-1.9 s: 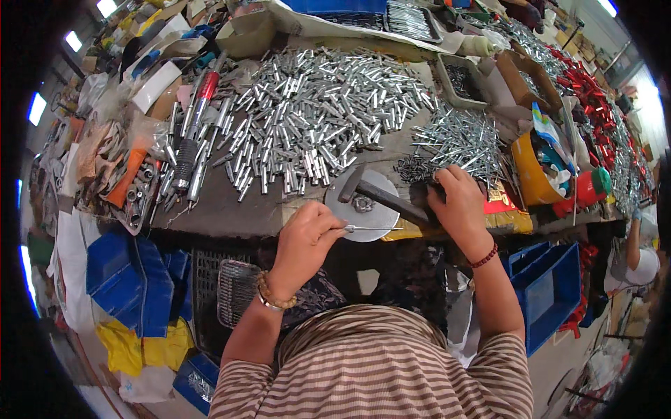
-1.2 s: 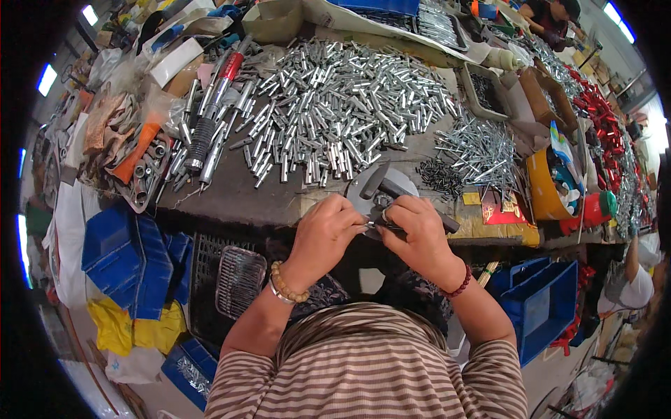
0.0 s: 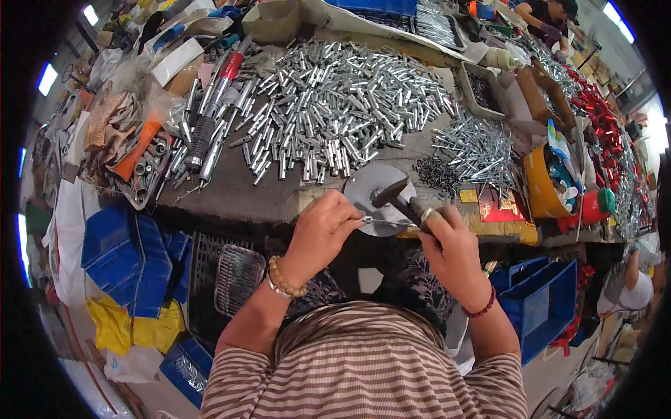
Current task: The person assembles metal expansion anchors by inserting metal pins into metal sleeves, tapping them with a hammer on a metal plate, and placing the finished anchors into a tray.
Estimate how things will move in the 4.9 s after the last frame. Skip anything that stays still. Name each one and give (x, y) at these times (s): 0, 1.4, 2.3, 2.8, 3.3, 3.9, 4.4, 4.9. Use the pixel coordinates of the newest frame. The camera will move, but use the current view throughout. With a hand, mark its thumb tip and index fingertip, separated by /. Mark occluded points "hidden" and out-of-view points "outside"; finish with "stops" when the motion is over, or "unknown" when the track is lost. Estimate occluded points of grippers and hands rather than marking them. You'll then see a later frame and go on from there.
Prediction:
silver metal sleeve: (365, 219) (356, 221) (234, 303) hidden hidden hidden hidden hidden
thin metal pin: (392, 223) (368, 252) hidden hidden hidden hidden hidden hidden
silver metal sleeve: hidden hidden hidden hidden hidden (257, 159) (346, 210) (353, 216)
left hand: (359, 224)/(356, 218) (350, 232)/(339, 204) (241, 300)/(235, 300) (238, 293)/(231, 292) (240, 214)/(231, 207) (265, 175)/(258, 154) (349, 215)/(347, 205) (354, 221)/(350, 214)
right hand: (423, 236)/(421, 215) (371, 270)/(379, 263) (354, 280)/(351, 273) (361, 279)/(357, 273) (354, 288)/(356, 272) (440, 245)/(448, 234) (483, 185)/(485, 177) (477, 205)/(480, 199)

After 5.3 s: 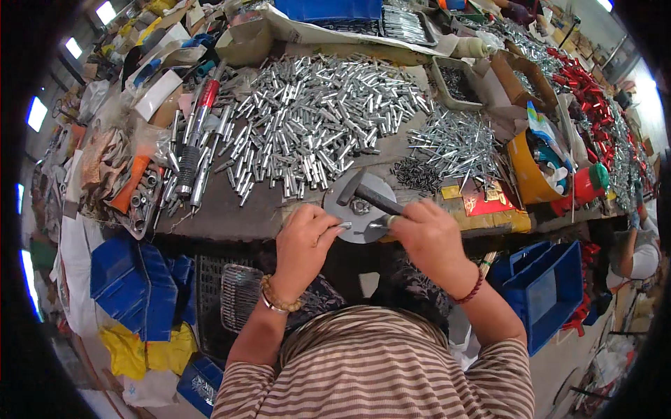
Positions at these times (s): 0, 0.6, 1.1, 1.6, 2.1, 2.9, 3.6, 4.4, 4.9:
hammer with dark handle: (381, 201) (381, 201) (381, 201) (381, 201) (381, 201) (381, 201) (378, 198) (383, 214) (385, 208)
thin metal pin: (377, 226) (362, 228) (356, 229) (370, 230) (375, 230) (353, 227) (374, 228) (371, 226) (367, 248)
right hand: (400, 229)/(400, 224) (376, 234)/(377, 227) (366, 238)/(369, 230) (429, 202)/(435, 194) (415, 197)/(415, 188) (360, 225)/(346, 203) (396, 211)/(387, 193) (401, 237)/(391, 220) (384, 262)/(388, 251)

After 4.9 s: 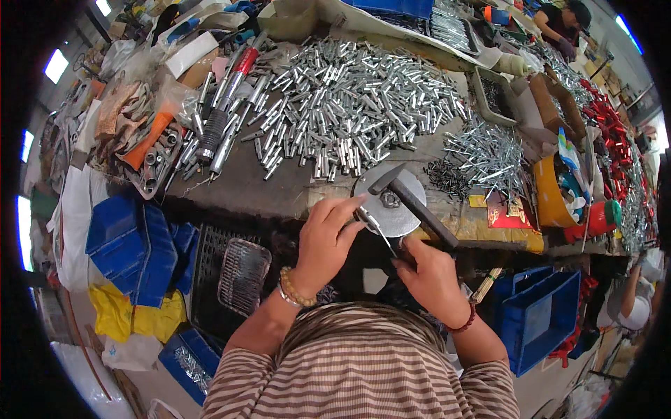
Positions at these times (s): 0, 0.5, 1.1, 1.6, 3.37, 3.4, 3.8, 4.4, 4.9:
silver metal sleeve: (368, 218) (358, 222) (236, 292) hidden hidden hidden hidden hidden hidden
thin metal pin: (388, 243) (365, 257) hidden hidden hidden hidden hidden hidden hidden
silver metal sleeve: hidden hidden hidden hidden (347, 207) (350, 210) (356, 216) (365, 216) (364, 216)
thin metal pin: hidden hidden hidden hidden hidden hidden (474, 207) (385, 222) (384, 221)
left hand: (358, 220)/(360, 197) (358, 237)/(341, 210) (246, 292)/(237, 290) (239, 298)/(232, 299) (350, 212)/(347, 202) (355, 214)/(351, 205) (352, 218)/(352, 209) stops
right hand: (401, 259)/(407, 249) (366, 281)/(369, 271) (367, 272)/(363, 255) (364, 275)/(360, 265) (482, 196)/(491, 186) (482, 195)/(492, 183) (479, 226)/(486, 218) (406, 238)/(404, 231) (406, 234)/(402, 227)

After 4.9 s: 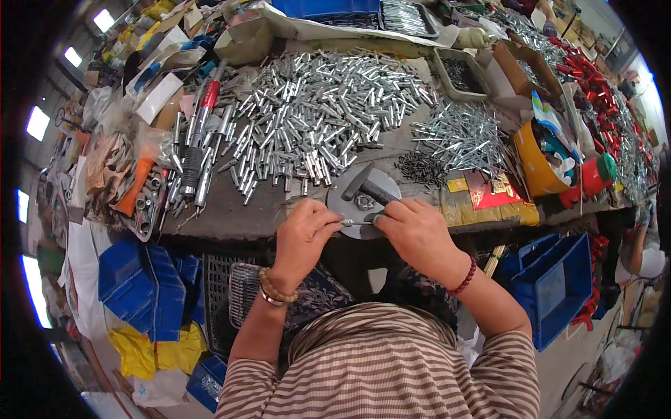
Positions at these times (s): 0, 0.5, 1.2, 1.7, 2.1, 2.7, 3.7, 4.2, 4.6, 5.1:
hammer with dark handle: (382, 196) (382, 196) (382, 196) (382, 196) (382, 196) (382, 196) (381, 224) (383, 215) (386, 198) (386, 198)
thin metal pin: (363, 223) (371, 227) (374, 226) (359, 222) (357, 223) hidden hidden (367, 220) (369, 233) (359, 258)
left hand: (335, 226)/(336, 218) (333, 228)/(334, 221) (340, 228)/(338, 223) (342, 227)/(341, 220) (342, 228)/(339, 221) (330, 224)/(333, 219) (337, 226)/(336, 222) (337, 226)/(336, 221) (340, 230)/(340, 221) (340, 239)/(329, 214)
right hand: (388, 232)/(382, 226) (430, 199)/(434, 191) (394, 208)/(396, 198) (362, 223)/(363, 204) (362, 222)/(364, 209) (356, 224)/(341, 212) (406, 246)/(393, 233) (400, 241)/(392, 227) (389, 245)/(392, 237) (365, 279)/(367, 270)

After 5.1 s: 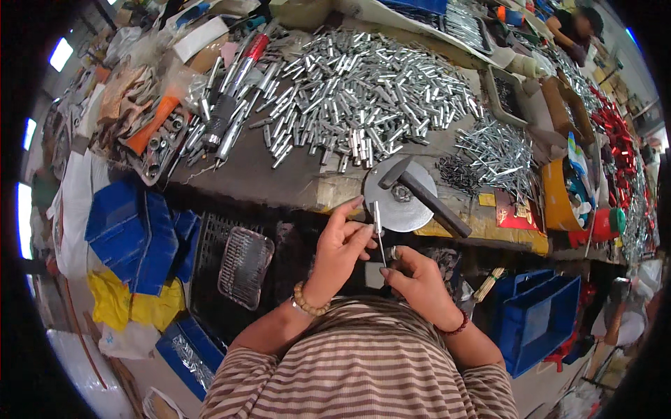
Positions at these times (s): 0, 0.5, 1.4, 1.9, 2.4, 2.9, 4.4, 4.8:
silver metal sleeve: (376, 217) (260, 242) hidden hidden hidden hidden hidden hidden
thin metal pin: (382, 250) (280, 266) hidden hidden hidden hidden hidden hidden
silver metal sleeve: hidden hidden hidden hidden (318, 159) (366, 206) (376, 212) (374, 213)
left hand: (368, 227)/(360, 199) (270, 252)/(252, 242) (220, 284)/(211, 283) (313, 173)/(306, 156) (322, 160)/(316, 143) (366, 210)/(365, 200) (365, 216)/(369, 209) (363, 216)/(368, 208)
right hand: (382, 273)/(385, 264) (375, 276)/(372, 262) (373, 277)/(369, 265) (365, 279)/(367, 266) (489, 213)/(493, 210) (499, 191)/(497, 188) (406, 223)/(404, 219) (475, 209)/(485, 204)

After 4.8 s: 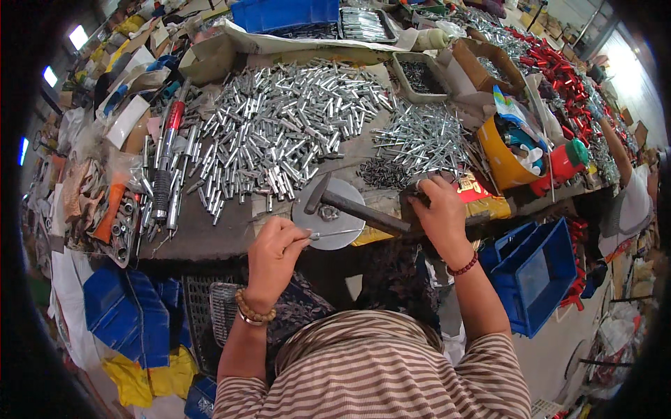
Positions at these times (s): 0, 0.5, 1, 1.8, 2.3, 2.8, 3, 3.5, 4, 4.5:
hammer with dark handle: (354, 209) (354, 209) (354, 209) (354, 209) (343, 200) (357, 217) (355, 224) (362, 211) (357, 197) (357, 197)
right hand: (414, 199)/(421, 190) (408, 189)/(413, 183) (338, 223)/(341, 212) (329, 237)/(325, 232) (353, 221)/(350, 204) (378, 234)/(370, 218) (378, 242)/(369, 235) (375, 232)/(370, 213) (362, 229)/(357, 223) (356, 235)/(351, 225)

